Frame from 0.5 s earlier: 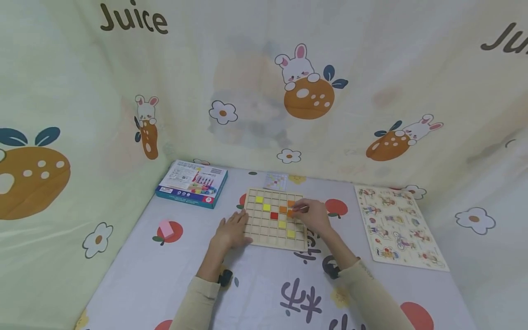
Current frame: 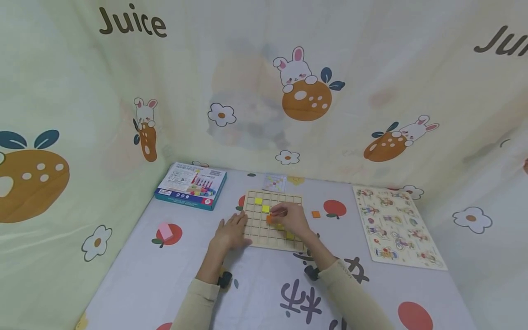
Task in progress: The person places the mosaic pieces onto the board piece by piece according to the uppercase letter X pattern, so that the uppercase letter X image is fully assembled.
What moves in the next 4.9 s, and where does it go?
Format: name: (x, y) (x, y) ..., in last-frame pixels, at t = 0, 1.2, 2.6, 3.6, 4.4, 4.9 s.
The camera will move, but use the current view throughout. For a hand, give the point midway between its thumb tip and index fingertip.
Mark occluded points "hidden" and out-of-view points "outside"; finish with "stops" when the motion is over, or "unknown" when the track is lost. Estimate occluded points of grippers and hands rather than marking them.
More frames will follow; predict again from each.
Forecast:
orange square mosaic tile: (316, 214) (316, 214) (316, 214) (299, 213) (265, 222) (256, 229)
right hand: (279, 214) (276, 215) (324, 209) (310, 206) (278, 214) (267, 221)

